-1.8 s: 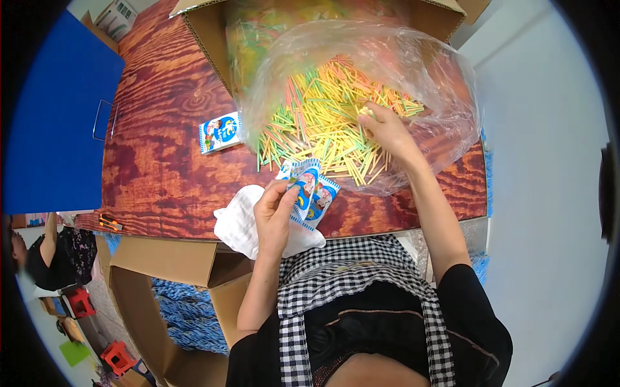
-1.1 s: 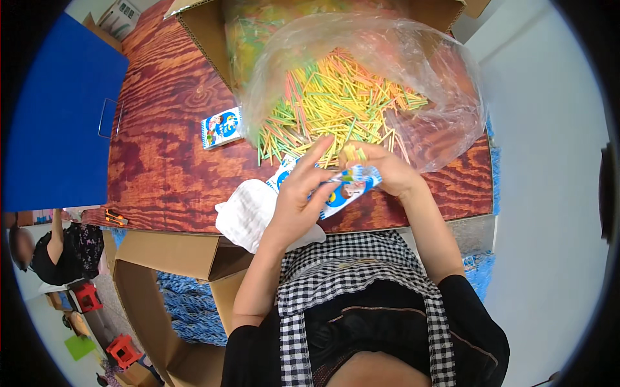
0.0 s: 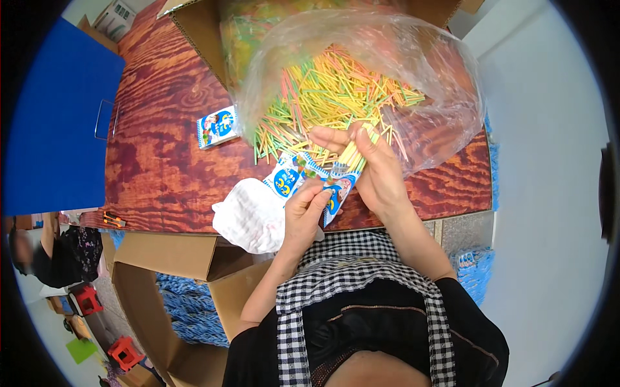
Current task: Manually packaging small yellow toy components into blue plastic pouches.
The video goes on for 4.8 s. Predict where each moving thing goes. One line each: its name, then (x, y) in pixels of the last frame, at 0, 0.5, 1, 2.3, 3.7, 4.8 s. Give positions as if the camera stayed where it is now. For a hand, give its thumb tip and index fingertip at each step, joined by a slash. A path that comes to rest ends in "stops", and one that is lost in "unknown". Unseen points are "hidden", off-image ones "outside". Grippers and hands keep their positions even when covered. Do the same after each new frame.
blue and white printed pouch: (336, 194) (339, 208) (332, 204) (302, 212) (217, 145) (217, 145)
blue and white printed pouch: (288, 178) (288, 178) (288, 178) (288, 178) (299, 176) (298, 189)
bunch of thin yellow sticks: (356, 150) (353, 178) (326, 197) hidden hidden hidden
left hand: (324, 191)/(334, 190) (330, 201)/(330, 191) (323, 203)/(326, 186) (307, 212)/(316, 196) (303, 186)/(297, 178) (287, 188)/(290, 195)
right hand: (367, 124)/(350, 137) (347, 184)/(333, 176) (358, 200)/(351, 190) (328, 220)/(320, 209) (320, 176)/(325, 174) (353, 113)/(354, 120)

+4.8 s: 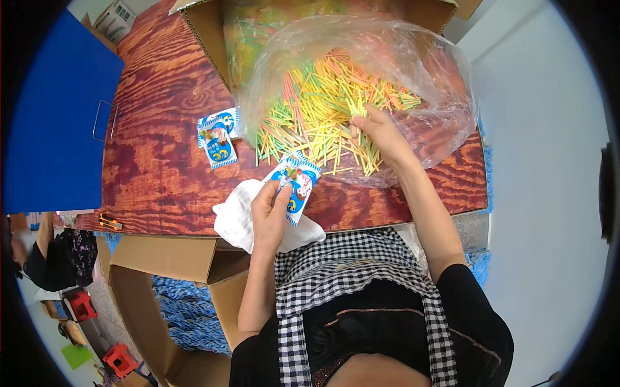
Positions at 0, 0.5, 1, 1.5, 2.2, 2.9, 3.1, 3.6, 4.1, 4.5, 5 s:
blue and white printed pouch: (298, 191) (305, 153) (311, 163) (320, 175) (300, 196) (325, 202) (326, 203) (324, 204) (329, 205) (324, 204) (321, 191)
bunch of thin yellow sticks: (358, 112) (346, 124) (349, 144) (344, 157) (342, 174) (336, 154) (339, 156) (332, 165) (337, 166) (335, 179) (320, 191)
left hand: (288, 189)/(291, 196) (305, 153)/(318, 147) (301, 161)/(306, 144) (309, 176)/(314, 170) (287, 200)/(290, 193) (313, 200)/(319, 196) (314, 200)/(321, 195) (313, 202)/(316, 200) (318, 204)/(321, 196) (313, 194)/(319, 182) (304, 200)/(303, 187)
right hand: (353, 116)/(353, 122) (340, 126)/(334, 123) (340, 151)/(331, 139) (333, 163)/(330, 162) (329, 177)/(325, 176) (334, 142)/(320, 149) (340, 143)/(327, 152) (322, 166)/(315, 169) (330, 161)/(319, 167) (330, 198)/(313, 170) (343, 192)/(345, 190)

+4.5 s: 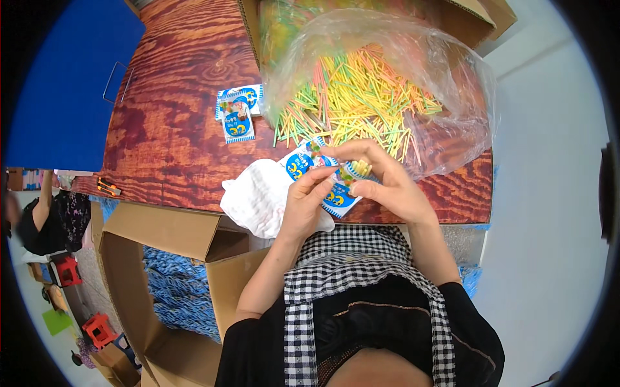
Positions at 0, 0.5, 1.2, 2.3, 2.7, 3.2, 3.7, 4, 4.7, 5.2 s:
blue and white printed pouch: (340, 193) (338, 180) (242, 151) (240, 129) stops
blue and white printed pouch: (303, 163) (303, 163) (303, 163) (311, 166) (309, 160) (286, 168) (320, 190) (323, 191) (314, 190) (324, 135)
bunch of thin yellow sticks: (359, 169) (338, 179) hidden hidden hidden hidden hidden hidden hidden hidden
bunch of thin yellow sticks: hidden hidden hidden hidden hidden hidden hidden hidden (386, 96) (377, 109)
left hand: (329, 182)/(336, 171) (320, 186)/(321, 174) (240, 151)/(246, 145) (300, 158)/(294, 159) (297, 155)/(297, 147) (270, 168)/(271, 164) (306, 187)/(304, 187) (308, 188)/(306, 187) (301, 185)/(301, 184) (316, 138)/(324, 135)
right hand: (351, 187)/(338, 157) (362, 184)/(364, 182) (337, 185)/(335, 178) (317, 153)/(326, 148) (326, 150)/(328, 142) (340, 189)/(350, 187) (362, 136)/(361, 126) (351, 125)/(346, 111) (379, 105)/(383, 111) (377, 117)/(370, 122)

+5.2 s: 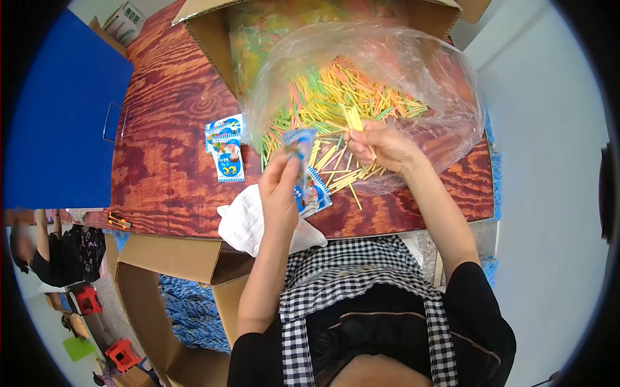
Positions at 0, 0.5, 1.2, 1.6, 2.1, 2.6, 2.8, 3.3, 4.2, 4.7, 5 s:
blue and white printed pouch: (298, 160) (305, 128) (318, 157) (316, 161) (334, 201) (327, 207) (326, 211) (322, 198) (307, 221) (286, 212) (216, 164)
bunch of thin yellow sticks: (354, 122) (346, 135) (352, 153) (365, 156) (359, 144) (344, 164) (339, 174) (323, 194) hidden hidden hidden
left hand: (296, 161)/(304, 157) (306, 130)/(319, 127) (318, 155)/(326, 143) (319, 162)/(328, 151) (319, 196)/(318, 194) (316, 200)/(316, 202) (315, 204)/(316, 202) (311, 208)/(310, 193) (309, 218)/(308, 204) (290, 216)/(293, 200) (219, 169)/(216, 159)
right hand: (354, 130)/(349, 136) (343, 145)/(336, 151) (339, 155)/(334, 147) (350, 158)/(344, 158) (361, 132)/(347, 139) (345, 157)/(332, 163) (332, 177)/(319, 176) (339, 202)/(340, 194) (335, 218)/(327, 213) (331, 216)/(331, 208) (335, 211)/(333, 206)

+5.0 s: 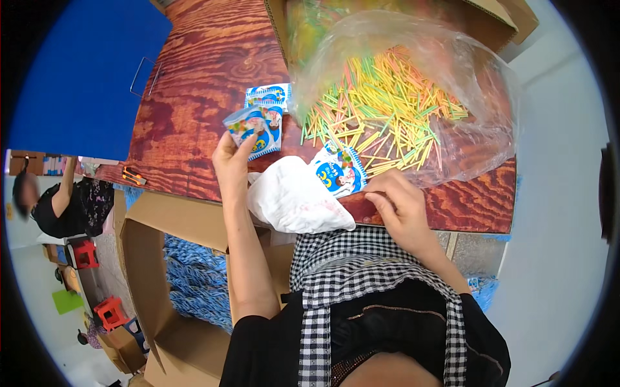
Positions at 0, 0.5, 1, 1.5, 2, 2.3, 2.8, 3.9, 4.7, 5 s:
blue and white printed pouch: (251, 130) (264, 133) stops
blue and white printed pouch: (336, 170) (336, 170) (342, 169) (344, 175) (329, 180) (305, 179) (304, 178) (392, 115) (370, 135) (365, 145)
bunch of yellow and green sticks: hidden hidden hidden hidden hidden hidden hidden (386, 142) (404, 138) (410, 131)
left hand: (254, 135)/(251, 124) (271, 150)/(255, 132) (336, 170)/(328, 153) (328, 169)/(329, 156) (316, 180)/(313, 180) (297, 180)/(298, 181) (294, 178)/(297, 180) (362, 120)/(370, 126) (356, 141)/(377, 137) (347, 151)/(361, 154)
right hand: (372, 194)/(372, 189) (348, 170)/(361, 158) (360, 164)/(360, 152) (354, 169)/(356, 166) (339, 167)/(342, 164) (327, 131)/(333, 129) (331, 110)/(337, 99) (379, 137)/(371, 132) (390, 135)/(400, 107) (396, 130)/(392, 124)

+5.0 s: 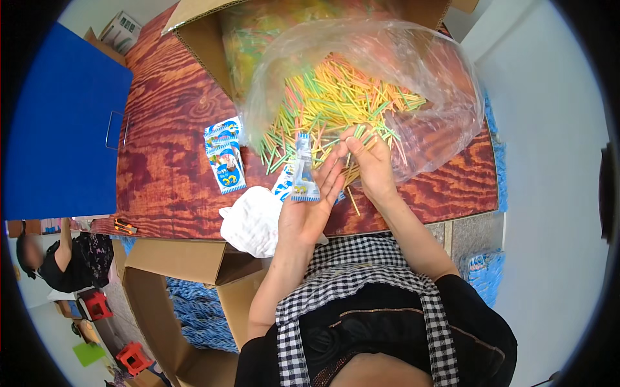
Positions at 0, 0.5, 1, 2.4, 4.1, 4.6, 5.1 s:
blue and white printed pouch: (304, 169) (287, 182) (286, 190) (305, 198) (277, 215) (319, 206) (325, 210)
bunch of yellow and green sticks: (362, 137) (378, 119) (353, 136) (345, 168) (334, 198) (354, 147) (344, 169)
left hand: (304, 171)/(317, 172) (279, 186)/(298, 180) (275, 196)/(290, 191) (305, 199)/(322, 200) (263, 215)/(269, 209) (303, 206)/(302, 205) (312, 209)/(312, 208)
right hand: (348, 140)/(343, 135) (369, 125)/(365, 130) (358, 147)/(360, 143) (334, 172)/(327, 176) (320, 200)/(316, 201) (346, 140)/(334, 149) (337, 164)/(325, 168)

